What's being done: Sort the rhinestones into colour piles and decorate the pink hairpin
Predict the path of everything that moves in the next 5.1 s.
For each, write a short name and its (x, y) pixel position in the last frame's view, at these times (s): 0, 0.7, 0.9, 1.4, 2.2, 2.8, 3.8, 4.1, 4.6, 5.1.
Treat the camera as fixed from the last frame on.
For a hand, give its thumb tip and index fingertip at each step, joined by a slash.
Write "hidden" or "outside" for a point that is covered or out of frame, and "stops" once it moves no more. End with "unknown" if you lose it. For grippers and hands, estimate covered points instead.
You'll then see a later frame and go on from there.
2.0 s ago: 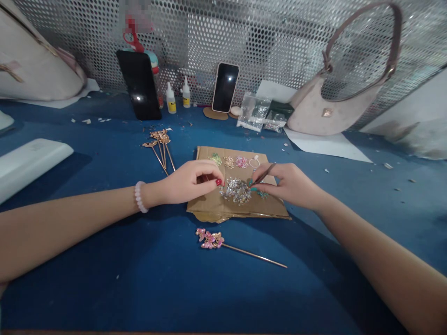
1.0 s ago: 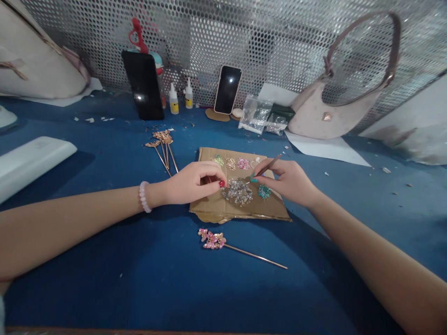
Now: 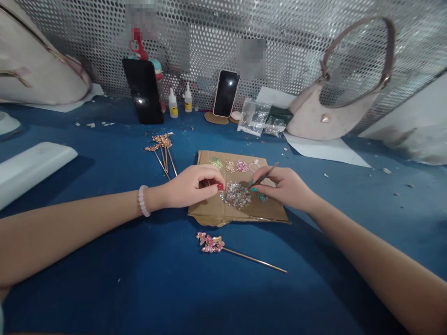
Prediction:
metal tweezers: (262, 178) (260, 177) (260, 174) (243, 155) (254, 174) (255, 178) stops
right hand: (252, 186)/(252, 186) (251, 186)/(250, 186) (251, 182)/(249, 182) (236, 163)/(236, 163) (247, 186)/(247, 183) (248, 190)/(247, 189) (248, 189)/(247, 188) (247, 191)/(246, 191) stops

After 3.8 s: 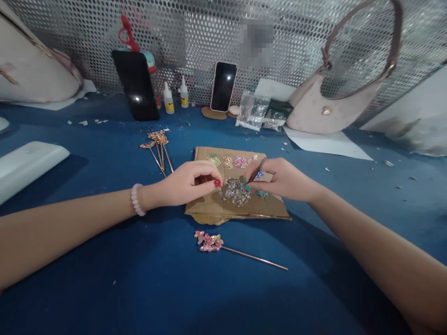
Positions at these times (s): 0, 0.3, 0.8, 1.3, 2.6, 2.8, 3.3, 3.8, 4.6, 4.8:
metal tweezers: (254, 174) (253, 174) (253, 174) (252, 175) (239, 148) (244, 151) (237, 152) (235, 153) (245, 149) (243, 158)
left hand: (217, 182)/(219, 188) (217, 182)/(219, 189) (217, 182)/(219, 189) (217, 182)/(219, 189) (215, 179)/(219, 185) (214, 176)/(219, 181) (212, 170)/(217, 175) (210, 164)/(215, 169) stops
right hand: (247, 185)/(246, 185) (246, 187)/(245, 187) (244, 185)/(243, 186) (244, 185)/(243, 187) (231, 157)/(231, 156) (236, 161)/(236, 161) (231, 157)/(231, 161) (231, 160)/(230, 162) (248, 156)/(236, 149) (247, 162)/(234, 158)

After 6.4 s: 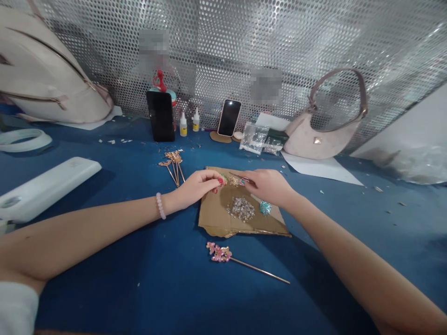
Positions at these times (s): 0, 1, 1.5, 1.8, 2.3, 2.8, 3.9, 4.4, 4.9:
metal tweezers: (242, 177) (242, 177) (250, 181) (248, 182) (243, 180) (254, 182) (252, 181) stops

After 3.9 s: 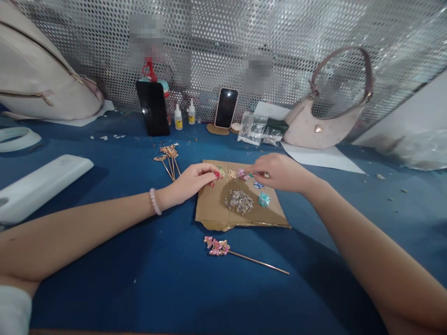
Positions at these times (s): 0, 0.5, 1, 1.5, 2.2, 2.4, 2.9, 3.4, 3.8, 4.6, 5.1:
metal tweezers: (251, 173) (249, 173) (248, 173) (245, 166) (272, 199) (266, 201) (263, 199) (269, 194) (268, 200) (265, 201) (268, 198)
left hand: (218, 176)/(221, 180) (218, 176)/(221, 180) (218, 175)/(220, 180) (219, 177)/(222, 182) (220, 182)/(223, 186) (219, 184)/(222, 188) (221, 188)/(228, 191) stops
right hand: (255, 172)/(242, 175) (254, 172)/(242, 174) (249, 173)/(242, 175) (255, 169)/(246, 168) (269, 200)/(266, 204) (266, 202)/(262, 206) (264, 197)/(255, 200) (270, 193)/(264, 193) (263, 206)/(260, 205) stops

